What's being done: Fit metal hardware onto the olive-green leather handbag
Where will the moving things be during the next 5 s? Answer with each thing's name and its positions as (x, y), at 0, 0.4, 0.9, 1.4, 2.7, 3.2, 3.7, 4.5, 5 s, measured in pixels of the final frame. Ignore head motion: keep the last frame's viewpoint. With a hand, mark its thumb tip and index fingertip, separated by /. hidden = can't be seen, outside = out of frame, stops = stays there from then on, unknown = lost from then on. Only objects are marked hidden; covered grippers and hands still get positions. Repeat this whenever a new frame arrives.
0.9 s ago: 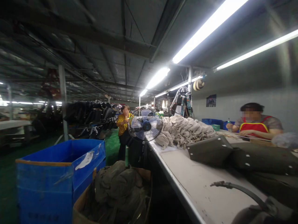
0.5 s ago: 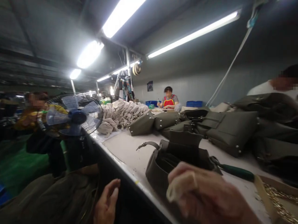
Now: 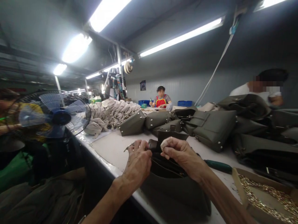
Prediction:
olive-green leather handbag: (175, 184) (170, 178) (170, 176) (169, 179) (173, 177) (175, 177) (177, 175) (168, 153) (171, 156)
left hand: (148, 159)/(152, 160) (142, 158)/(146, 155) (142, 155)/(145, 153) (137, 165)/(145, 155) (142, 152)/(148, 150) (143, 151)/(148, 151) (141, 155)/(147, 154) (135, 155)/(136, 149) unknown
right hand: (162, 150)/(162, 150) (161, 157)/(157, 158) (160, 162)/(154, 164) (156, 165)/(149, 167) (145, 148)/(145, 149) (146, 148)/(147, 149) (148, 150)/(149, 151) (147, 151)/(146, 152) unknown

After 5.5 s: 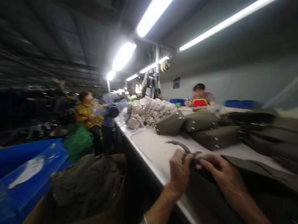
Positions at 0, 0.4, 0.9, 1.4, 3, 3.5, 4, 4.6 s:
olive-green leather handbag: (242, 190) (249, 222) (246, 215) (245, 214) outside stops
green-handled screwdriver: outside outside outside outside outside (237, 180) (240, 185) (237, 179)
left hand: (191, 157)/(191, 165) (188, 156)/(188, 168) (187, 155)/(187, 167) (188, 156)/(187, 167) (206, 163)/(195, 163) (208, 163)/(199, 164) (206, 161)/(199, 162) (209, 171)/(205, 169)
right hand: (201, 162)/(203, 165) (200, 171)/(197, 172) (197, 168)/(196, 170) (197, 166)/(202, 170) outside (241, 188)/(232, 181) (237, 188)/(230, 180) (247, 187)/(227, 175)

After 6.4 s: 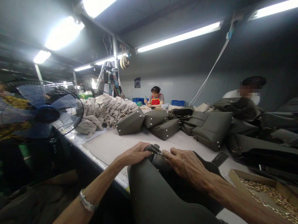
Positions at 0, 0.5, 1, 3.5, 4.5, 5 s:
olive-green leather handbag: (168, 192) (176, 188) (175, 191) (172, 172) (172, 172) (173, 176)
green-handled screwdriver: (166, 156) (172, 154) (163, 153) (151, 172) (152, 172) (148, 175)
left hand: (151, 153)/(151, 155) (156, 152)/(154, 153) (150, 150)/(150, 151) (138, 156)/(137, 165) (139, 157)/(140, 160) (138, 157)/(137, 159)
right hand: (169, 159)/(165, 155) (173, 158)/(170, 155) (163, 158)/(160, 154) (155, 182)/(146, 175) (152, 175)/(146, 166) (153, 182)/(143, 168)

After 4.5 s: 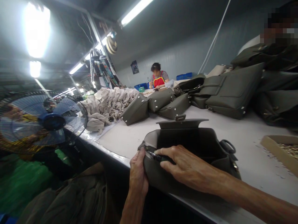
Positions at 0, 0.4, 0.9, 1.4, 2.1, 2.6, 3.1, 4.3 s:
olive-green leather handbag: (189, 156) (191, 159) (191, 162) (189, 163) (186, 162) (187, 159) (169, 162) (179, 181)
green-handled screwdriver: (164, 159) (161, 163) (186, 175) (163, 153) (160, 152) hidden hidden (246, 161)
left hand: (146, 146)/(149, 148) (146, 146)/(146, 148) (150, 146)/(148, 149) (150, 148)/(150, 146) (150, 147)/(148, 146) (152, 149)/(150, 150) (139, 130)/(136, 127) (180, 138)/(177, 136)
right hand: (165, 163)/(156, 154) (168, 169)/(153, 156) (160, 173)/(158, 162) (167, 159)/(159, 152) (167, 157)/(160, 153) unknown

